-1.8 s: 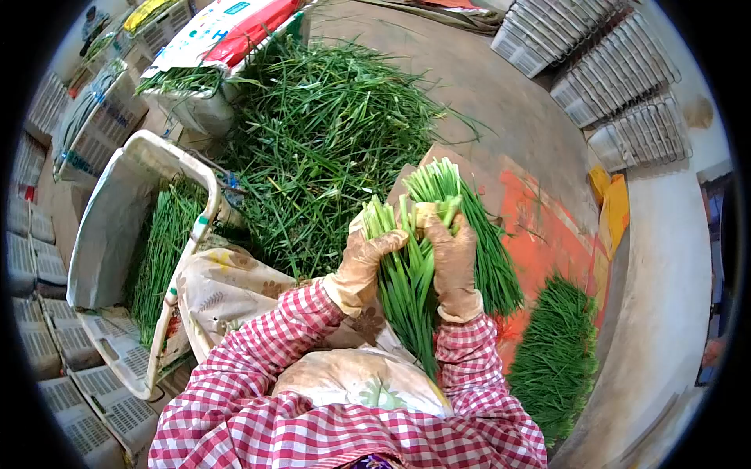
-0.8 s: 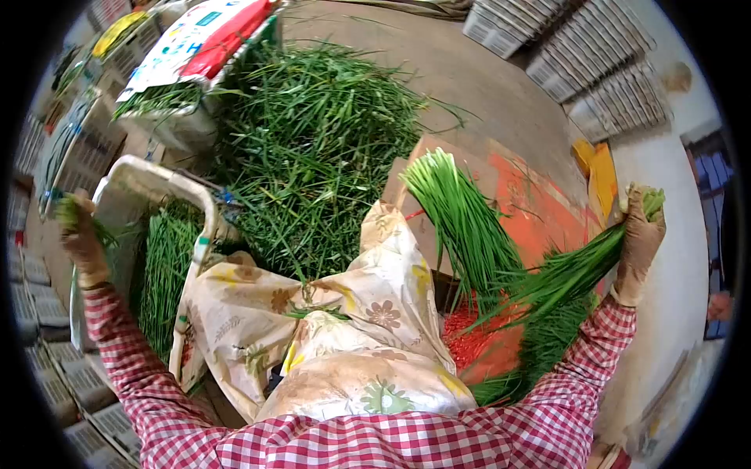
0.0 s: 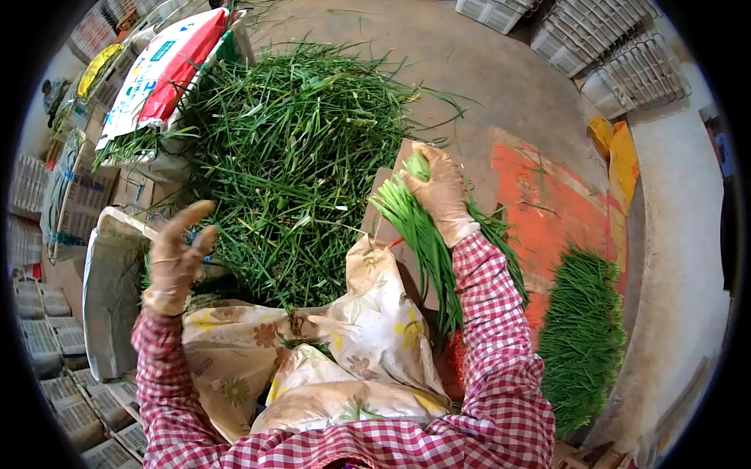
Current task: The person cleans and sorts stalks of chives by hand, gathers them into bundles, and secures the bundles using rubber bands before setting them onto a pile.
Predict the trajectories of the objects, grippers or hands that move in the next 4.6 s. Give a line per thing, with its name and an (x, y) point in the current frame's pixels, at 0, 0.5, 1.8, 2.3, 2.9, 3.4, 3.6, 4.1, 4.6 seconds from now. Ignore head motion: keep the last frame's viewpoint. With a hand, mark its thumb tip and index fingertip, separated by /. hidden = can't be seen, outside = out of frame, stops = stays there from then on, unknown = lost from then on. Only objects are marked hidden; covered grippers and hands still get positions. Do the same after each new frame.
large bundle of chives: (428, 234) (442, 228) (456, 232) (455, 222) (455, 223) (456, 225) (455, 227) (470, 230) (447, 241)
left hand: (214, 235)/(206, 207) (400, 217)/(401, 224) (422, 220)/(414, 204) (458, 245)/(457, 255) (412, 205)/(413, 210) (454, 292)/(455, 292) (331, 205)/(336, 218) (457, 200)/(462, 190) (449, 200)/(452, 190)
right hand: (405, 175)/(429, 143) (425, 237)/(467, 194) (419, 241)/(463, 201) (431, 232)/(469, 192) (419, 230)/(458, 189) (418, 219)/(458, 187) (415, 218)/(456, 189) (422, 216)/(457, 197) (452, 228)/(477, 209)

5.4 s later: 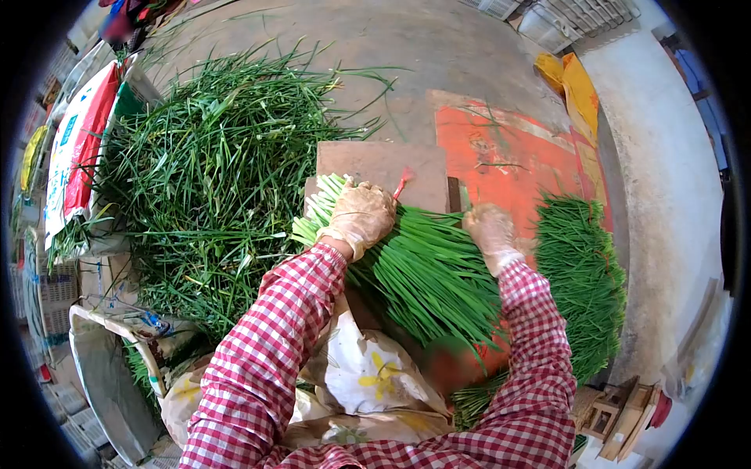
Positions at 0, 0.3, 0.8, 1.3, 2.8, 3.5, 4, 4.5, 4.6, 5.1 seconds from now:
large bundle of chives: (411, 246) (410, 249) (397, 247) (370, 262) (390, 262) (399, 273) (401, 272) (426, 275) (427, 275) (428, 269)
red plastic tie: (401, 185) (401, 185) (390, 188) (379, 190) (389, 286) (370, 237) (374, 243) (380, 255) (381, 257) (388, 270)
left hand: (388, 206)/(382, 200) (392, 207)/(377, 207) (387, 205)/(377, 206) (333, 217)/(339, 206) (389, 290)/(399, 293) (372, 245)/(380, 255) (376, 243)/(381, 253) (379, 254)/(382, 261) (378, 258)/(375, 262) (354, 287)/(357, 219)
right hand: (466, 215)/(476, 217) (540, 221)/(541, 216) (391, 180)/(402, 184) (382, 169)/(376, 178) (368, 205)/(377, 211) (369, 230)/(364, 225) (373, 238)/(368, 230) (371, 245)/(369, 246) (373, 245)/(371, 245) (386, 237)/(387, 230)

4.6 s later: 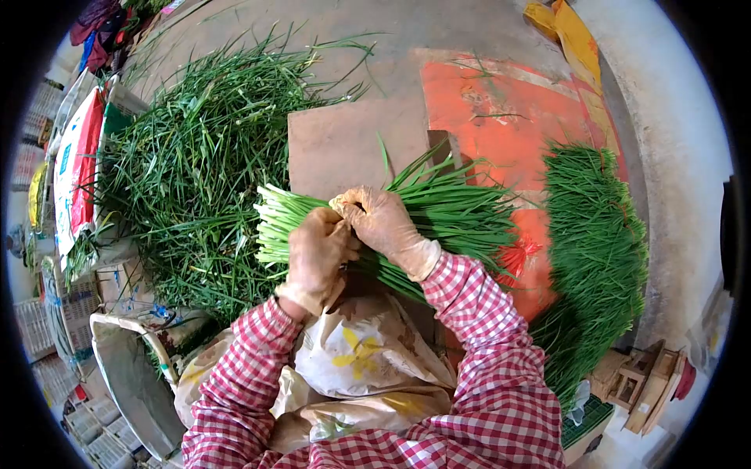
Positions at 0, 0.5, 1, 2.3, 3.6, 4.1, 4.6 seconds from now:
large bundle of chives: (393, 229) (396, 222) (380, 203) (347, 226) (372, 102) (388, 97) (442, 155)
red plastic tie: (344, 216) (347, 229) hidden (358, 269) (320, 191) (342, 203) (323, 166)
left hand: (347, 218)/(347, 223) (335, 253)/(325, 181) (333, 256)/(324, 197) (354, 245)/(349, 215) (279, 112)/(328, 103) (305, 135)/(338, 141) (323, 150)/(358, 156)
right hand: (342, 205)/(342, 206) (353, 194)/(354, 187) (331, 235)/(331, 226) (556, 62)/(558, 64) (334, 225)/(333, 212) (353, 219)/(357, 197) (370, 220)/(372, 194)

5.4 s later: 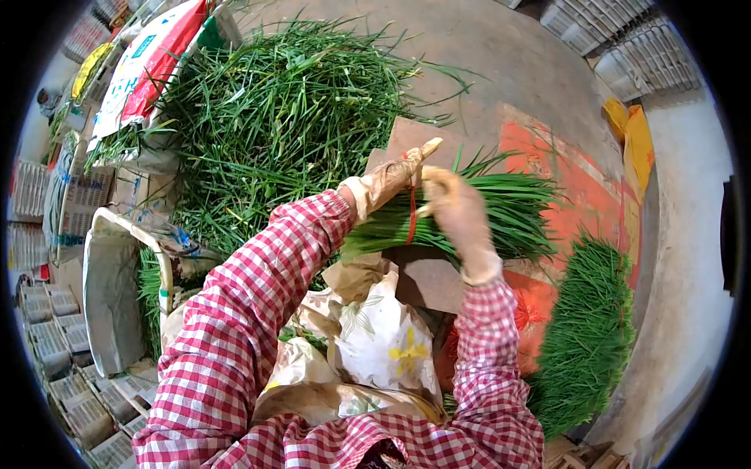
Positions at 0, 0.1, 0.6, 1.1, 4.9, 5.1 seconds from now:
large bundle of chives: (452, 217) (456, 215) (460, 222) (455, 231) (166, 296) (150, 328)
red plastic tie: (413, 217) (410, 231) (416, 236) (421, 241) (199, 341) (188, 388)
left hand: (424, 162)/(436, 145) (421, 154)/(431, 142) (405, 263)/(404, 189) (404, 258)/(401, 210) (145, 318)/(150, 298) (138, 360)/(140, 336)
right hand: (430, 182)/(430, 175) (402, 186)/(404, 181) (405, 196)/(400, 202) (420, 289)/(421, 282) outside (250, 368)/(271, 301)

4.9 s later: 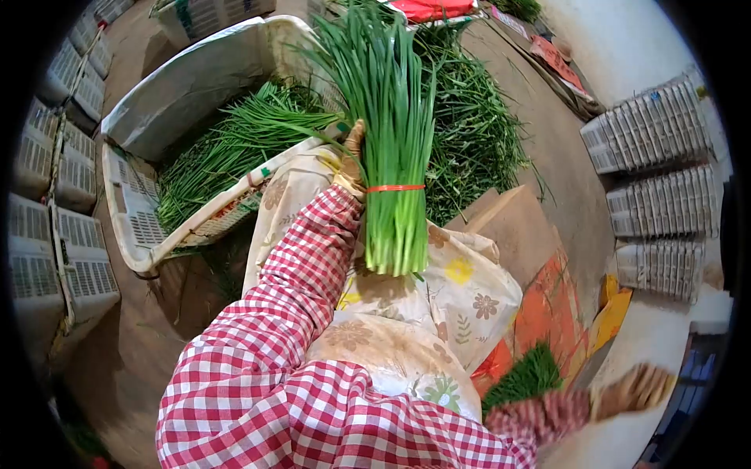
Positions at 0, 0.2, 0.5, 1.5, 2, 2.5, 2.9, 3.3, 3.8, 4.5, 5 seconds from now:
large bundle of chives: (391, 135) (412, 139) (420, 161) (580, 376) outside outside outside outside outside hidden hidden
red plastic tie: (395, 188) (412, 206) (423, 225) (576, 398) outside outside hidden hidden hidden hidden hidden
red plastic tie: hidden hidden hidden hidden hidden hidden hidden hidden hidden (513, 261) (513, 242)
left hand: (362, 125)/(387, 122) (388, 140)/(419, 134) (405, 155)/(426, 160) (570, 243)/(554, 253) (493, 152)/(481, 145) (491, 173)/(485, 174) (415, 157)/(404, 159) (363, 170)/(354, 169) (342, 172)/(336, 165) (372, 189)/(370, 173) (170, 301)/(168, 293)
right hand: (615, 318)/(613, 294) (496, 228)/(511, 208) (410, 269)/(453, 214) (560, 408)/(563, 391) outside outside (459, 442)/(464, 447) (493, 342)/(490, 345) (511, 352)/(505, 358) (521, 250)/(509, 258) (519, 236)/(519, 249)

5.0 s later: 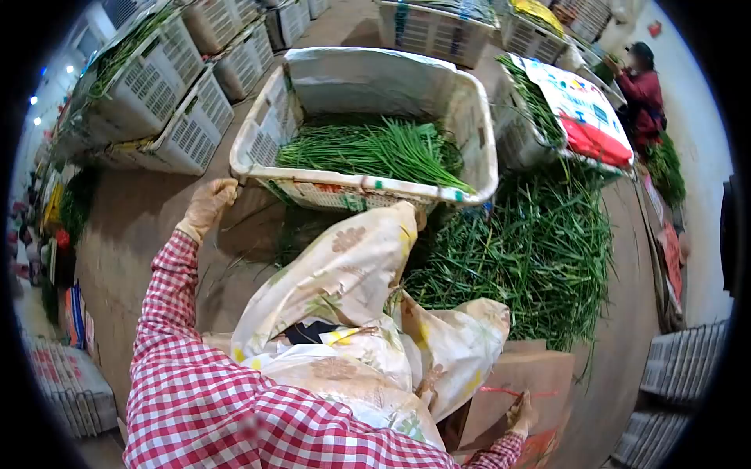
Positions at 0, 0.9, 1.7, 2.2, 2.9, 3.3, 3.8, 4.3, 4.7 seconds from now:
handful of chives: (413, 156) (417, 148) (390, 113) (460, 241) (424, 304) (415, 308) (411, 285) (668, 310) (557, 443)
left hand: (230, 183)/(234, 180) (418, 193)/(462, 169) (444, 82)/(461, 104) (395, 92)/(481, 136) (478, 231)/(501, 254) (459, 227)/(480, 249) (455, 144)/(443, 172) unknown
right hand: (526, 392)/(516, 404) (475, 280)/(483, 278) (475, 150)/(497, 136) (431, 298)/(451, 273) (418, 179)/(443, 169) (453, 267)/(470, 271) (628, 212)/(629, 220) (627, 325)/(658, 270) (561, 420)/(577, 405)

